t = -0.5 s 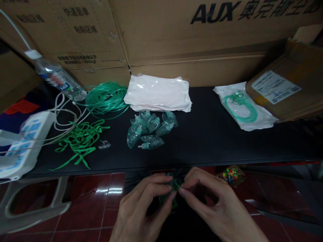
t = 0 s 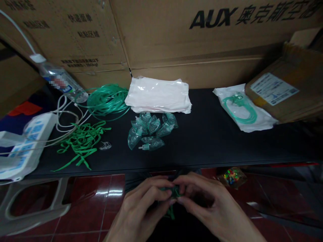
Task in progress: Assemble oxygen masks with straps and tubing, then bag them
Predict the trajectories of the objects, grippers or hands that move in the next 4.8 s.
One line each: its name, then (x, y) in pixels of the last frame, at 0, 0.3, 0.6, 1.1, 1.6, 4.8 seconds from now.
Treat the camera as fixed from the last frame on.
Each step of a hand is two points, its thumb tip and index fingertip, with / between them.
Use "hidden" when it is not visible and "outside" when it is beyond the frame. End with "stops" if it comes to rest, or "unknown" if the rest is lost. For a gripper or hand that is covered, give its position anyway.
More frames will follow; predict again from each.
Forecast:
clear green oxygen mask with strap: (172, 196) (171, 201) (169, 207) (173, 211) (177, 210) (205, 121)
left hand: (168, 201)/(169, 204) (170, 208)/(172, 202) (173, 210)/(172, 203) (170, 207)/(172, 208) (169, 206)/(172, 210) (93, 91)/(90, 88)
right hand: (179, 198)/(172, 190) (179, 205)/(174, 204) (183, 213)/(177, 213) (181, 206)/(177, 207) (216, 208)/(180, 183) (186, 123)/(185, 118)

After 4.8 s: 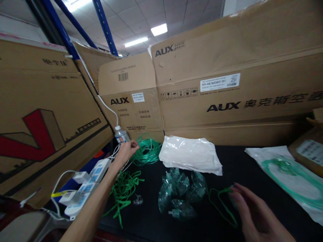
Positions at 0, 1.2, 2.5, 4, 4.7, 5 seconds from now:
clear green oxygen mask with strap: (237, 200) (260, 221) stops
coiled green oxygen tube: (145, 151) (112, 164) outside (266, 228) (242, 195) (260, 218)
left hand: (140, 147)/(139, 144) (116, 138)/(118, 137) outside (263, 213)/(243, 179) (219, 147)/(217, 159) (226, 171)/(225, 176)
right hand: (219, 194)/(217, 185) (143, 139)/(140, 139) (290, 203)/(285, 210) (278, 209)/(264, 198) (260, 183)/(253, 186) (277, 196)/(272, 196)

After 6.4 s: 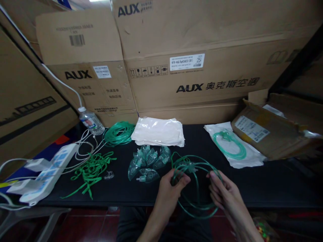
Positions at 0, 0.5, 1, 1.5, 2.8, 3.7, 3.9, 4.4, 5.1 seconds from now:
clear green oxygen mask with strap: (185, 165) (185, 165) (185, 165) (185, 165) (219, 162) (201, 177) (200, 177) (191, 160) (194, 155)
coiled green oxygen tube: (197, 188) (197, 185) (197, 185) (188, 185) (167, 172) (176, 170) (175, 171) (173, 170) (176, 166)
left hand: (188, 175)/(186, 179) (184, 170)/(187, 167) (190, 163)/(187, 172) (173, 164)/(168, 180) (160, 165)/(159, 185) (180, 175)/(184, 189) (183, 185)/(185, 188) (180, 184)/(181, 183) (183, 180)/(182, 182)
right hand: (209, 173)/(207, 179) (195, 189)/(196, 178) (206, 168)/(201, 172) (191, 169)/(189, 170) (220, 171)/(227, 166) (209, 201)/(199, 188) (207, 201)/(200, 189) (189, 179)/(189, 176) (192, 172)/(193, 168)

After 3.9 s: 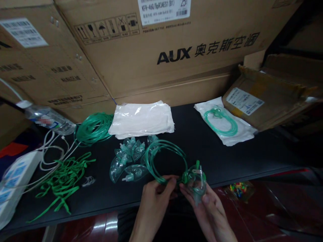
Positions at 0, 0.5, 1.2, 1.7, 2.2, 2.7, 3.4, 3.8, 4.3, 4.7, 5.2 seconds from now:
clear green oxygen mask with strap: (196, 182) (182, 162) (187, 153) (184, 154) (185, 167) (172, 164) (182, 173) (183, 173) (181, 178) (182, 179) (174, 178)
coiled green oxygen tube: (166, 163) (164, 162) (167, 157) (165, 158) (161, 157) (164, 157) (163, 157) (163, 157) (163, 158) (169, 161) (177, 161)
left hand: (175, 178)/(178, 179) (172, 176)/(173, 173) (175, 174)/(174, 173) (175, 171)/(177, 172) (170, 169)/(173, 168) (169, 168)/(173, 168) (171, 170)/(172, 168) (172, 173)/(174, 171) (171, 174)/(174, 172) (173, 178)/(177, 178) (170, 176)/(173, 186)
right hand: (204, 194)/(195, 179) (182, 173)/(182, 168) (185, 164)/(185, 157) (182, 163)/(183, 158) (191, 179)/(188, 172) (194, 171)/(196, 173) (182, 173)/(186, 168) (182, 176)/(183, 166) (181, 184)/(182, 175) (184, 180)/(181, 178) (180, 178)/(176, 180)

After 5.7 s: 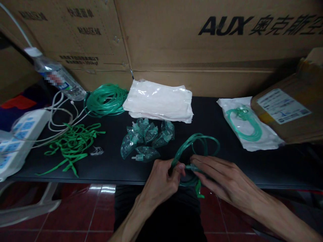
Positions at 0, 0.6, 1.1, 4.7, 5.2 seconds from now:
clear green oxygen mask with strap: (199, 171) (207, 150) (190, 139) hidden hidden
coiled green oxygen tube: (196, 156) (186, 151) (185, 149) hidden hidden
white and clear packaging bag: hidden hidden hidden (213, 139) (222, 153)
left hand: (184, 163)/(183, 179) (179, 146)/(181, 159) (180, 150)/(181, 161) (189, 138)/(186, 142) (197, 160)/(197, 163)
right hand: (199, 174)/(187, 167) (196, 154)/(203, 142) (226, 171)/(217, 168) unknown

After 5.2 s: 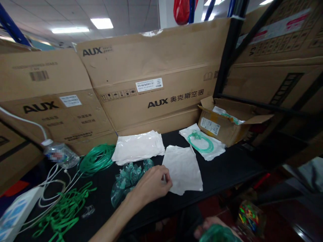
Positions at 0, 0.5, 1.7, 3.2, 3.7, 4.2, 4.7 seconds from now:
clear green oxygen mask with strap: hidden (197, 219) (189, 194) (196, 194) (199, 189) (189, 180) (181, 177)
coiled green oxygen tube: hidden (187, 230) (189, 223) (205, 232) (210, 231) (191, 226) (187, 209)
white and clear packaging bag: (182, 169) (184, 175) (179, 167) (184, 165) (181, 169) (176, 161) (175, 160)
left hand: (169, 181)/(170, 185) (185, 193)/(186, 192) (176, 185)/(180, 185) (179, 183)/(183, 182) (178, 193)/(181, 195) (182, 197)/(186, 198) (176, 186)/(180, 188)

